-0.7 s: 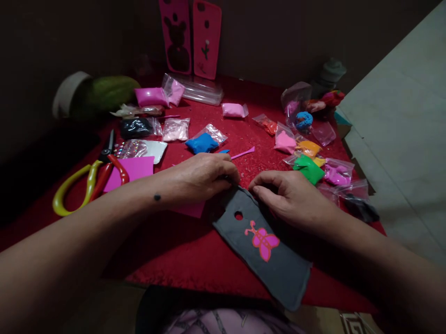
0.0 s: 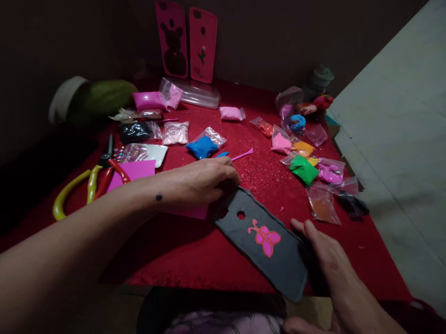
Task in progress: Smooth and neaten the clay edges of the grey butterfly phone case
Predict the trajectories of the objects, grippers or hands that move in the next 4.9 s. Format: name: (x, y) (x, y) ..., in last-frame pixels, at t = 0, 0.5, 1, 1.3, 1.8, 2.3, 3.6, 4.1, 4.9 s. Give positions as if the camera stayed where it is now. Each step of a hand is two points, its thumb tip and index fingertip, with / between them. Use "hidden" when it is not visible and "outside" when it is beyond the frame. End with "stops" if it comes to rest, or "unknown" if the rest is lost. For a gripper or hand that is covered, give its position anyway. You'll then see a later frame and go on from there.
grey butterfly phone case: (263, 241) (270, 244) (272, 240) (272, 237) (265, 234) (266, 235) (271, 236) stops
left hand: (218, 188)/(237, 190) (226, 187)/(236, 189) (230, 184)/(237, 186) (229, 182)/(237, 184) (229, 182)/(235, 185) (236, 177)/(241, 180) (244, 182)/(253, 178) (252, 185)/(259, 179) (252, 179)/(255, 180)
right hand: (289, 295)/(308, 225) (296, 288)/(324, 225) unknown

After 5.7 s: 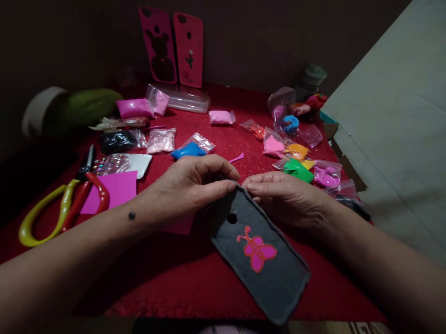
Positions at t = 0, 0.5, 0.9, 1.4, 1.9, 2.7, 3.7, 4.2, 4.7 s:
left hand: (236, 186)/(240, 185) (233, 185)/(239, 179) (231, 183)/(235, 184) (235, 187)/(239, 182) (234, 186)/(240, 188) (235, 184)/(239, 186) (233, 194)/(233, 202) (216, 157)/(219, 162) (211, 171)/(219, 169)
right hand: (245, 193)/(246, 199) (246, 192)/(247, 195) (245, 192)/(247, 194) (246, 183)/(250, 193) (244, 185)/(251, 193) (239, 194)/(237, 185) (243, 200)/(245, 199) (241, 197)/(239, 188) (249, 176)/(243, 181)

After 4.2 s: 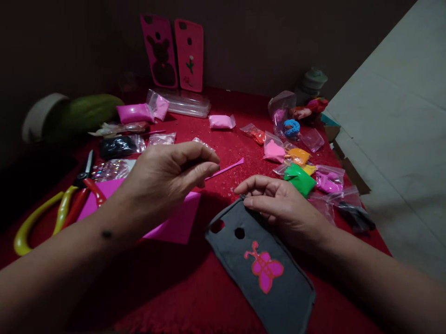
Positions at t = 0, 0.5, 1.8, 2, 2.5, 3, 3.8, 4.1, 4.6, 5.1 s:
grey butterfly phone case: (263, 265) (262, 260) (267, 260) (266, 258) (267, 257) (269, 261) (269, 258) (270, 259) (264, 258) (264, 265)
left hand: (215, 164)/(218, 169) (209, 178)/(217, 175) (199, 173)/(205, 173) (199, 169)/(207, 173) (200, 167)/(203, 170) (243, 197)/(245, 200) (240, 197)/(248, 194) (241, 196)/(248, 195) (244, 187)/(241, 206) (247, 197)/(240, 215)
right hand: (240, 205)/(238, 196) (248, 183)/(242, 188) (254, 185)/(248, 187) (254, 185)/(247, 188) (252, 188)/(248, 188) (253, 189)/(249, 189) (251, 192)/(249, 184) (250, 190)/(248, 185) (253, 190)/(248, 186) (247, 192)/(249, 196)

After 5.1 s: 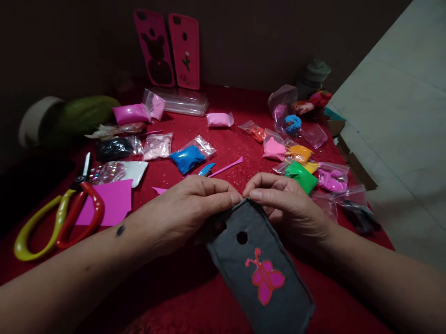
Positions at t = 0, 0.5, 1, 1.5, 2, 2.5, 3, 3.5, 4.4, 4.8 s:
grey butterfly phone case: (261, 271) (261, 278) (258, 268) (265, 268) (264, 268) (266, 270) (263, 268) (256, 262) (263, 267) (262, 267)
left hand: (245, 199)/(237, 217) (247, 202)/(237, 218) (243, 190)/(239, 209) (245, 199)/(246, 201) (243, 199)/(246, 200) (247, 203)/(247, 200) (244, 198)/(249, 200) (239, 190)/(241, 189) (246, 207)/(249, 210) (245, 206)/(247, 208)
right hand: (245, 194)/(247, 198) (243, 198)/(249, 202) (256, 205)/(248, 192) (252, 201)/(252, 191) (252, 198)/(251, 188) (251, 195)/(250, 188) (252, 199)/(248, 187) (248, 201)/(247, 207) (246, 207)/(251, 215) (246, 207)/(252, 215)

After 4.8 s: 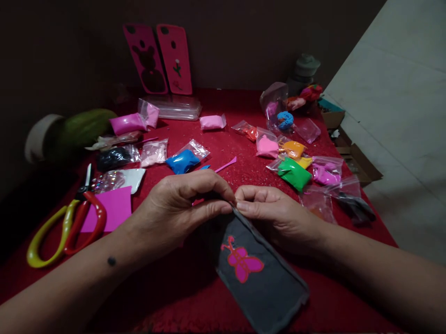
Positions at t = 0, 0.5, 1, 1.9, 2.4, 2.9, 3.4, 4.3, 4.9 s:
grey butterfly phone case: (250, 262) (253, 260) (256, 260) (239, 233) (229, 225) (235, 226) (244, 242) (251, 242) (252, 242)
left hand: (234, 205)/(236, 207) (243, 218)/(250, 227) (252, 225)/(255, 230) (221, 194)/(222, 193) (216, 193)/(212, 188) (215, 192)/(215, 172) (251, 220)/(236, 191) (241, 215)/(250, 217) (252, 223)/(256, 233)
right hand: (234, 206)/(242, 213) (233, 209)/(233, 209) (236, 217)/(233, 210) (245, 202)/(249, 206) (238, 206)/(242, 208) (239, 201)/(243, 207) (238, 210)/(238, 217) (239, 211)/(238, 212) (241, 216)/(245, 223)

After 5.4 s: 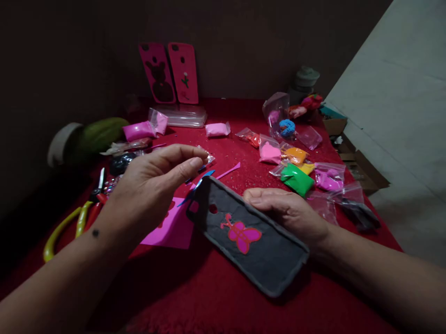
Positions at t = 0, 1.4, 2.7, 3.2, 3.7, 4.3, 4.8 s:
grey butterfly phone case: (250, 236) (268, 275) (278, 282) (281, 283) (282, 282) (274, 278) (251, 258)
left hand: (210, 161)/(212, 162) (234, 207)/(241, 209) (254, 241)/(274, 241) (255, 233)/(283, 226) (262, 245)/(282, 248) (232, 195)/(243, 185) (223, 183)/(226, 204)
right hand: (248, 205)/(260, 218) (241, 209)/(240, 213) (242, 219)/(240, 216) (246, 227)/(237, 220) (245, 227)/(239, 223) (243, 218)/(246, 222) (244, 198)/(250, 204)

